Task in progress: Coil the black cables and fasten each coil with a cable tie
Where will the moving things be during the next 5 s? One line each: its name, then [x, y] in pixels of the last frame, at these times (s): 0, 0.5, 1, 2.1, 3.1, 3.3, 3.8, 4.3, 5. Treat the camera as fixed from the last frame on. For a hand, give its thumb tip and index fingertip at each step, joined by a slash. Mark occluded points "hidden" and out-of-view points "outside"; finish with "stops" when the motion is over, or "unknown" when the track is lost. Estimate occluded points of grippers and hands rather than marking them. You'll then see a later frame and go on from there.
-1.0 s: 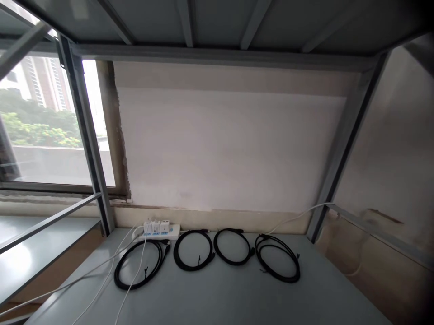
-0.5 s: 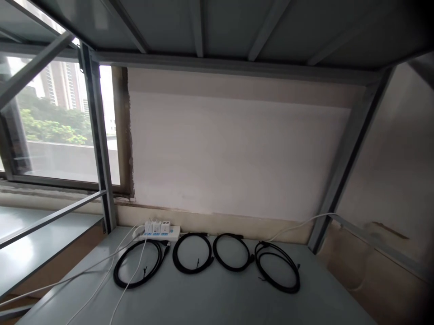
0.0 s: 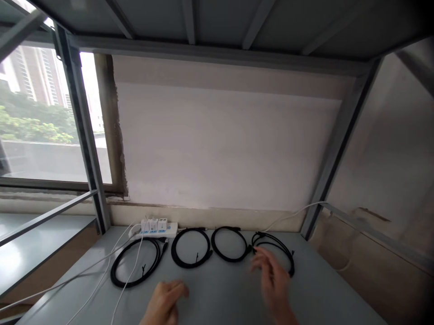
right hand: [265, 258]/[257, 249] [219, 251]/[214, 238] [221, 250]/[219, 234] [219, 247]/[214, 251] [215, 254]/[213, 257] [217, 252]/[214, 258] [219, 253]/[213, 255] [214, 259]/[209, 254] [219, 255]/[217, 243]

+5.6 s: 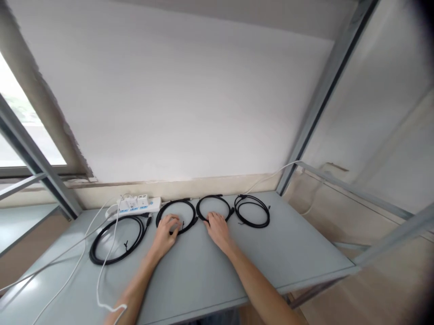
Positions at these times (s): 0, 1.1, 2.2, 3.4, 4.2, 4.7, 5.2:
coiled black cable: [214, 209] [181, 220] stops
right hand: [206, 219]/[207, 220] [181, 239]/[183, 233] unknown

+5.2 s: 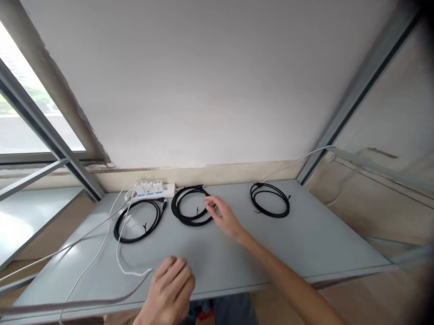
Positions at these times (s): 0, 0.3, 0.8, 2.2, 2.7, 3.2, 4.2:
right hand: [206, 208]/[202, 202] [194, 224]/[196, 215] [200, 222]/[205, 218] [208, 209]/[207, 213] stops

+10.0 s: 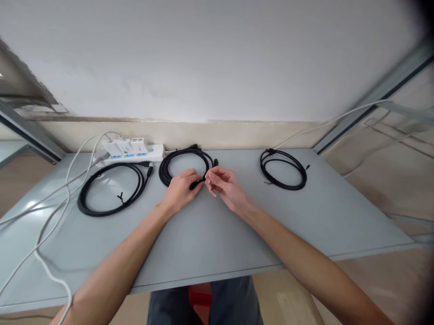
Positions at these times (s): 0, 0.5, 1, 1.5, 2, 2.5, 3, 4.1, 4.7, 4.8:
right hand: [210, 174]/[208, 179] [207, 177]/[207, 179] [206, 179]/[208, 183] [208, 179]/[207, 185] [209, 186]/[210, 192] [213, 188]/[220, 195] [212, 181]/[217, 190] [216, 176]/[219, 182] [212, 176]/[215, 181] [211, 176]/[214, 180]

